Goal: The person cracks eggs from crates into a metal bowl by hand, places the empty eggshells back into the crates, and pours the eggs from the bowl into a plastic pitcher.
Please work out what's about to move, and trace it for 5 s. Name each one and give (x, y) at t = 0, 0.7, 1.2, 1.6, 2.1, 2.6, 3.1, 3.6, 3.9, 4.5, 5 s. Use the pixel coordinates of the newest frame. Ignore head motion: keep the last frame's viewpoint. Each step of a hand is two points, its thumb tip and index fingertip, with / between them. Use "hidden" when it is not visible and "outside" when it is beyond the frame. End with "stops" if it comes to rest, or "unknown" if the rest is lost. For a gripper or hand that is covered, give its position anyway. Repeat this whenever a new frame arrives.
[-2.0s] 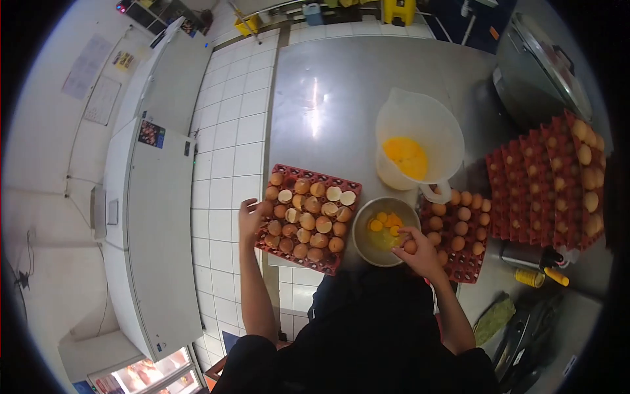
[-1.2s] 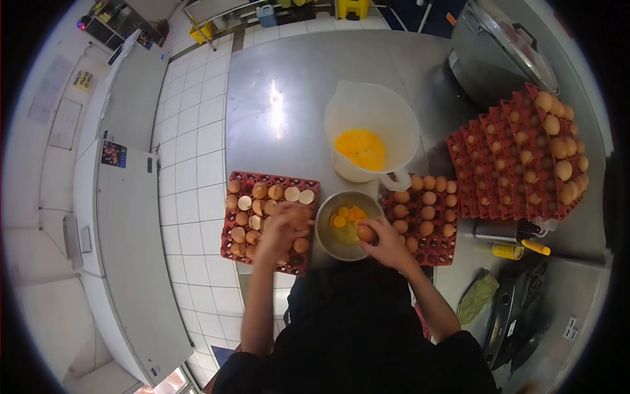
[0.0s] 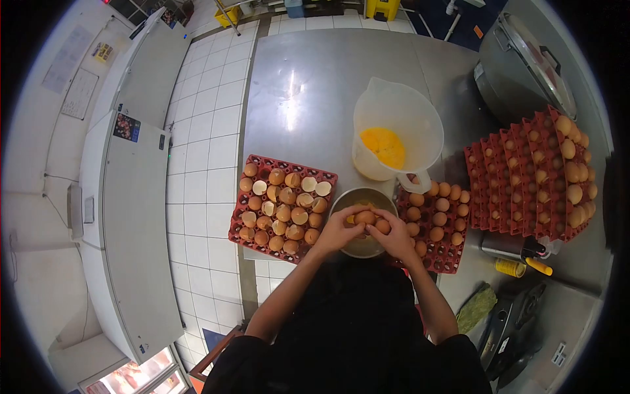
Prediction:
brown egg: (383, 226) (386, 225) (376, 230) (383, 234) (384, 234) (383, 233) (390, 211) (391, 212) (384, 214) (381, 228) (385, 227)
brown egg: (364, 218) (368, 219) (357, 222) (234, 203) (239, 199) stops
brown egg: (255, 203) (255, 203) (255, 203) (255, 203) (255, 203) (252, 203) (359, 211) (361, 214) (357, 215) (365, 221) (365, 218)
left hand: (364, 224)/(368, 208) (366, 227)/(371, 206) (360, 230)/(356, 213) (242, 205)/(227, 197) (247, 205)/(239, 191) (257, 216)/(248, 199) (349, 207)/(363, 198) (352, 206)/(368, 201) (357, 213)/(360, 205) (361, 229)/(364, 210) (360, 221)/(361, 206)
right hand: (367, 227)/(370, 211) (375, 229)/(378, 207) (359, 237)/(359, 212) (368, 241)/(369, 216) (370, 241)/(372, 216) (370, 240)/(376, 216) (375, 225)/(389, 198) (379, 222)/(392, 199) (375, 223)/(384, 203) (369, 231)/(372, 213) (367, 233)/(370, 210)

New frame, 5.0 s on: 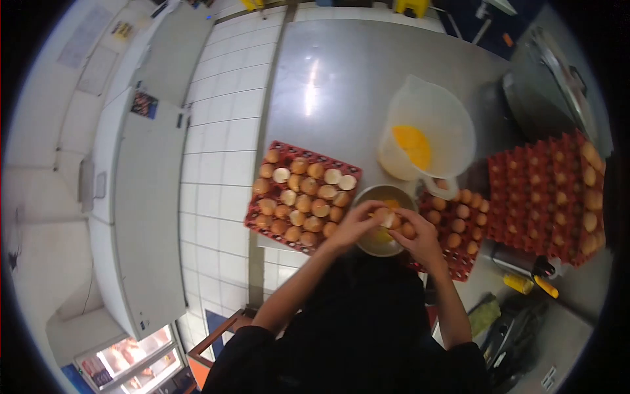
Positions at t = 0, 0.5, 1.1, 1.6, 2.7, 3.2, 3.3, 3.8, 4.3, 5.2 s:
brown egg: (408, 230) (402, 232) (404, 237) (414, 208) (401, 227) (407, 230) (406, 230) (398, 234) (398, 237) (385, 266)
brown egg: (387, 218) (279, 192) stops
brown egg: (266, 170) (266, 170) (265, 170) (374, 199) (387, 215) (391, 219) (392, 218) (372, 221) (275, 202) hidden
brown egg: (272, 156) (272, 156) (272, 156) (272, 156) (272, 156) (272, 156) (272, 156) (272, 156) (272, 156) (338, 202)
left hand: (383, 221)/(385, 205) (290, 195)/(273, 182) (269, 166)/(252, 161) (362, 188)/(385, 186) (387, 225)/(388, 203) (382, 229)/(392, 210) (379, 225)/(389, 206) (377, 230)/(372, 209) (283, 210)/(268, 189) (338, 190)/(351, 195)
right hand: (390, 233)/(395, 210) (387, 236)/(389, 213) (390, 242)/(395, 222) (404, 222)/(420, 193) (388, 225)/(393, 207) (400, 232)/(401, 209) (402, 233)/(402, 211) (381, 239)/(384, 212) (383, 240)/(389, 217) (373, 267)/(391, 256)

